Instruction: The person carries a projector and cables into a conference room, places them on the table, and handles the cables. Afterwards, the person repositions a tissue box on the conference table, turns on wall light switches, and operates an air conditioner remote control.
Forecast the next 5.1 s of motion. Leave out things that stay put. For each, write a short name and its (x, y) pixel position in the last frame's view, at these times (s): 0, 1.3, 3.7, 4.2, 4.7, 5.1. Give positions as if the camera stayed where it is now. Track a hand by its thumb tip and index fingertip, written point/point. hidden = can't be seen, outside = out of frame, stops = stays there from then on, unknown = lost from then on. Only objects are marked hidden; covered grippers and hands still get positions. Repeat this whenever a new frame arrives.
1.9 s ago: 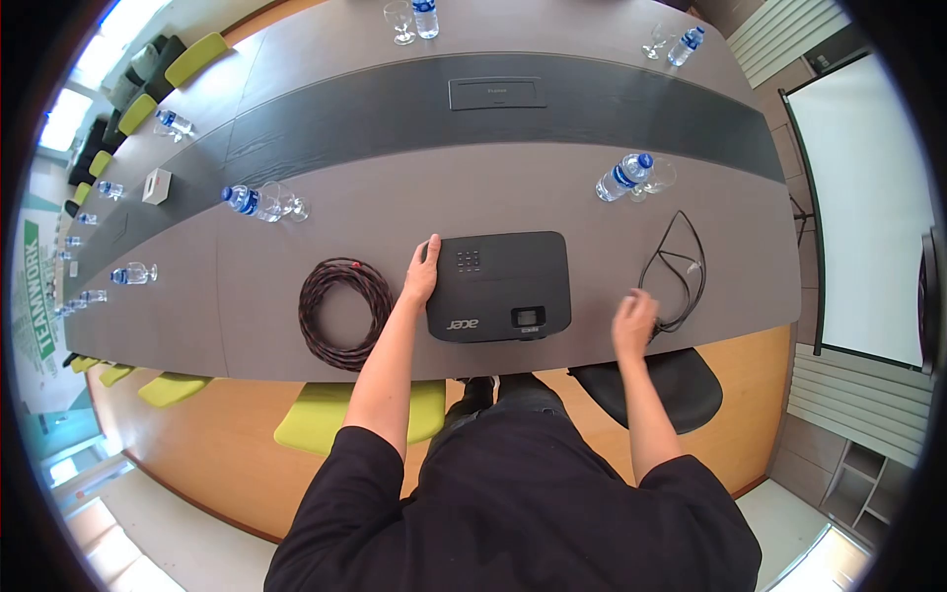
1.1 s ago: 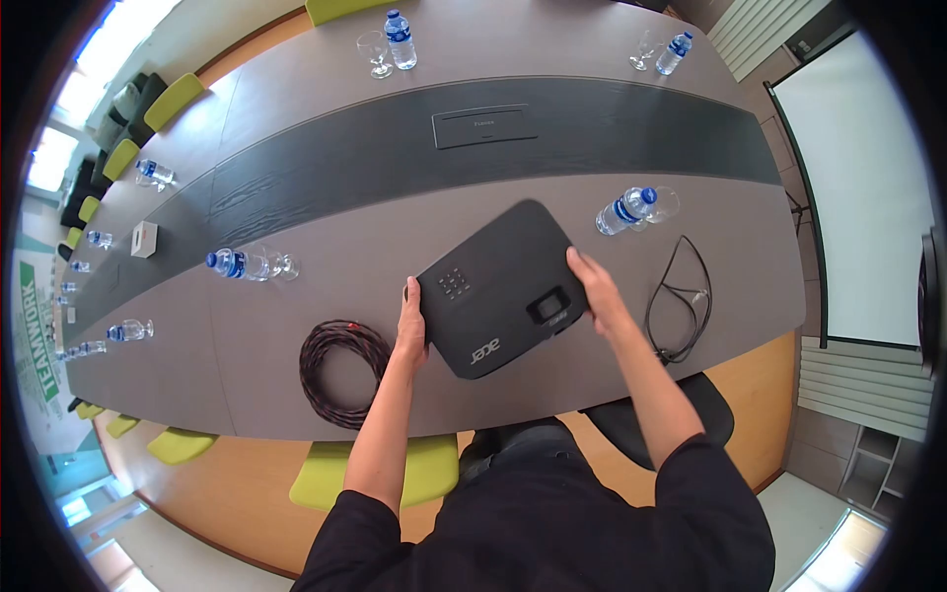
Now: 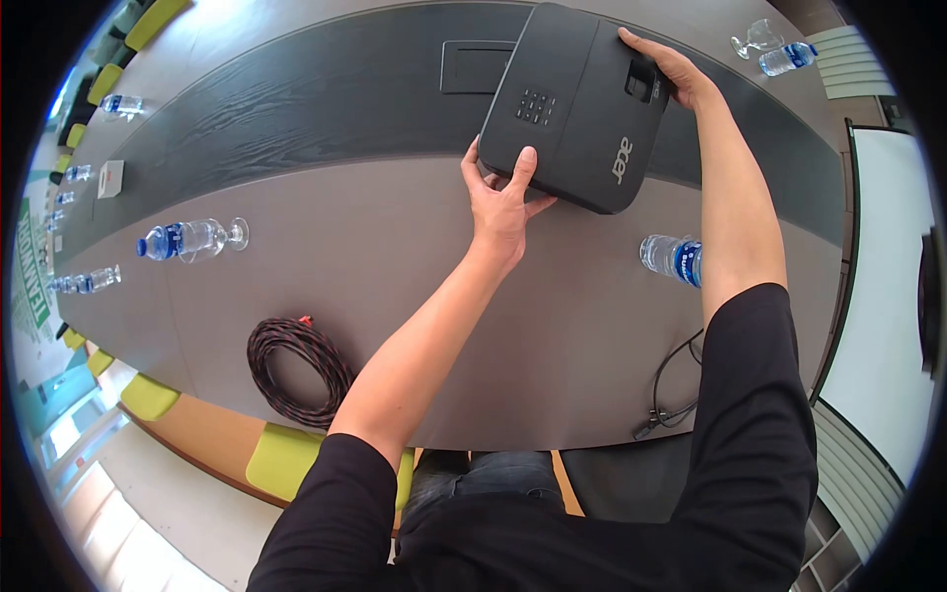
black Acer projector: (574, 108) (567, 88) (574, 80) stops
black power cord: (673, 385) (673, 385) (738, 458) outside (638, 549) (622, 561)
left hand: (532, 150)/(487, 143) (548, 132)/(497, 133) (559, 424)/(565, 403) (693, 477)/(697, 483) (544, 532)/(571, 517) (526, 528)/(548, 518)
right hand: (618, 33)/(619, 53) outside/(578, 11) (782, 444)/(785, 424) outside outside outside

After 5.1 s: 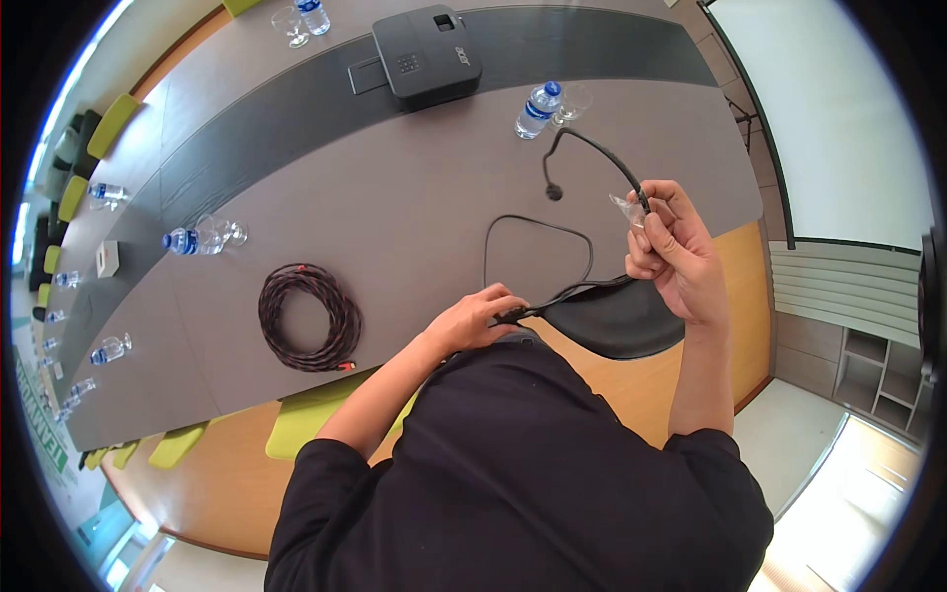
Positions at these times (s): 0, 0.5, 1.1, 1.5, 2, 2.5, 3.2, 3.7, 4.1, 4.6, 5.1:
black power cord: (580, 259) (525, 269) (473, 281) (445, 272) (427, 300) (371, 287) (368, 339) (375, 332) (311, 327) (306, 347) (404, 344)
left hand: (515, 332)/(527, 308) (405, 320)/(420, 285) (349, 314)/(349, 288) (275, 331)/(295, 345) (206, 384)/(281, 469) (424, 380)/(440, 429) (132, 430)/(181, 456) (463, 440)/(437, 481) (244, 440)/(273, 394) (168, 443)/(267, 449) (444, 432)/(443, 498)
right hand: (652, 217)/(635, 191) (609, 228)/(596, 196) (560, 265)/(556, 248) (544, 281)/(541, 277) (412, 406)/(371, 380) (309, 281)/(328, 258) (408, 408)/(435, 393) (251, 304)/(270, 270) (266, 384)/(300, 369) (329, 461)/(353, 441) (297, 333)/(308, 297)

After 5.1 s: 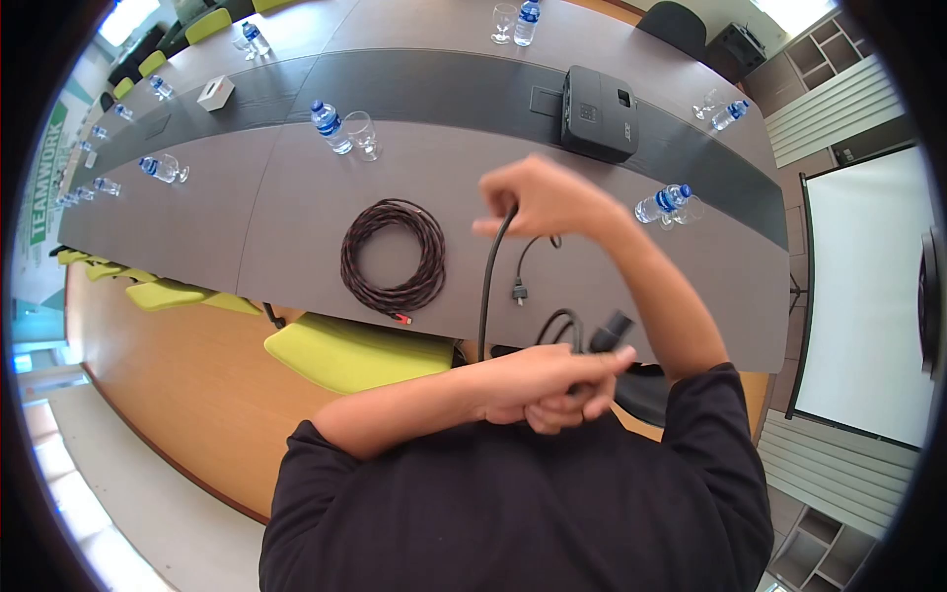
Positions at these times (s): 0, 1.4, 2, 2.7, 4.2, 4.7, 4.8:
black power cord: (533, 303) (530, 309) (460, 240) (515, 240) (594, 198) (612, 139) (613, 123)
left hand: (628, 342)/(585, 411) (611, 337)/(625, 398) (403, 185)/(473, 198) (532, 280)/(544, 334) (595, 167)/(591, 170) (602, 125)/(588, 118) (603, 118)/(584, 115)
right hand: (484, 232)/(506, 214) (453, 222)/(491, 221) (561, 242)/(564, 216) (529, 255)/(495, 267) (605, 163)/(600, 175) (623, 100)/(617, 109) (629, 90)/(620, 102)

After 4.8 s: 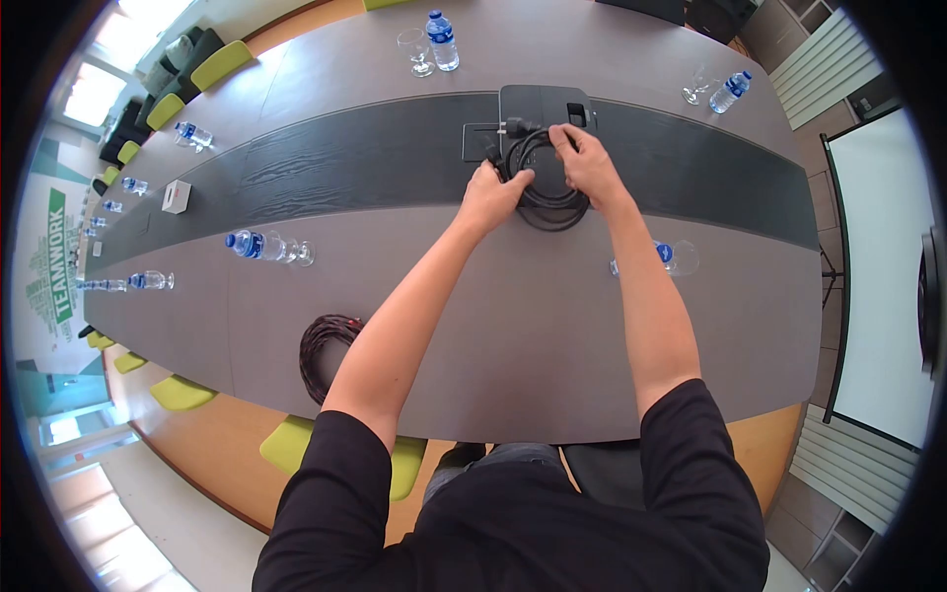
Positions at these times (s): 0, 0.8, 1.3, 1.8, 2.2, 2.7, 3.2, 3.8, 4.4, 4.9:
black power cord: (545, 178) (552, 150) stops
coiled red and black braided cable: (334, 355) (334, 355) (334, 355) (334, 355) (345, 367) (347, 367) (355, 358) (413, 225) (429, 160) (435, 158)
left hand: (526, 176)/(505, 174) (526, 150)/(518, 127) (488, 166)/(484, 148) (305, 366)/(280, 373) (330, 387)/(302, 386) (327, 389)/(315, 392) (325, 370)/(322, 367) (377, 242)/(369, 227) (397, 161)/(374, 140) (402, 162)/(380, 140)
right hand: (553, 127)/(547, 144) (566, 119)/(569, 125) (571, 123)/(590, 117) (439, 272)/(447, 246) (345, 363)/(373, 317) (346, 342)/(337, 312) (370, 325)/(379, 311) (449, 210)/(471, 204) (463, 154)/(484, 153) (462, 149)/(488, 149)

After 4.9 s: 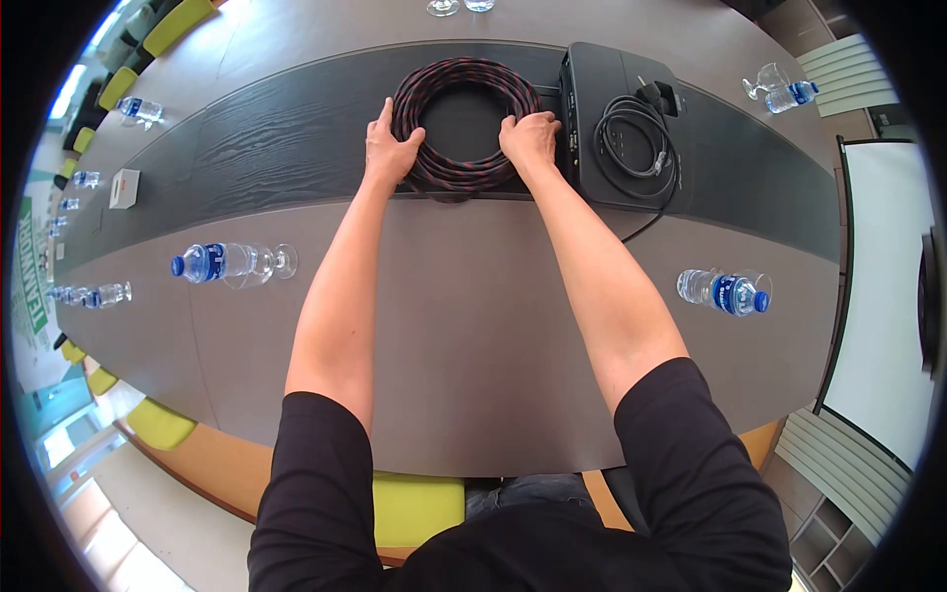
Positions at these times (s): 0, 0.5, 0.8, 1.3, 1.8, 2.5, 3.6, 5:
left hand: (419, 130)/(385, 98) (428, 263)/(403, 233) (496, 420)/(494, 390) outside outside outside/(355, 585) (148, 459)/(140, 453) (151, 419)/(152, 419)
right hand: (508, 117)/(542, 120) (490, 264)/(519, 225) (472, 436)/(470, 413) (403, 564)/(390, 549) (403, 562)/(391, 545) (364, 538)/(360, 524) (228, 472)/(234, 460) (119, 212)/(113, 185)

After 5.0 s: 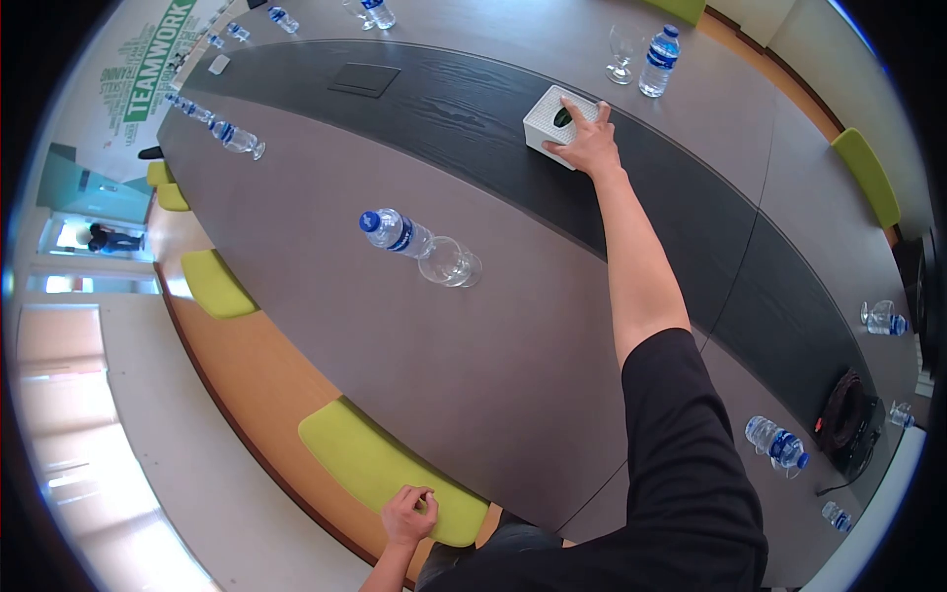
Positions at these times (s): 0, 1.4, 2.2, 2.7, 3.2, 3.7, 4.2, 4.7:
white tissue box: (559, 126) (588, 143) stops
left hand: (429, 495)/(430, 496) (429, 509)/(430, 507) (318, 551)/(316, 544) (295, 510)/(299, 505) (263, 482)/(270, 480) (198, 391)/(203, 395) (183, 352)/(188, 355) (171, 328)/(176, 332)
right hand: (548, 148)/(563, 100) (512, 518)/(510, 514) (337, 528)/(338, 521) (296, 455)/(300, 452) (209, 365)/(213, 364) (186, 327)/(191, 327) (163, 263)/(170, 267) (146, 206)/(146, 197)

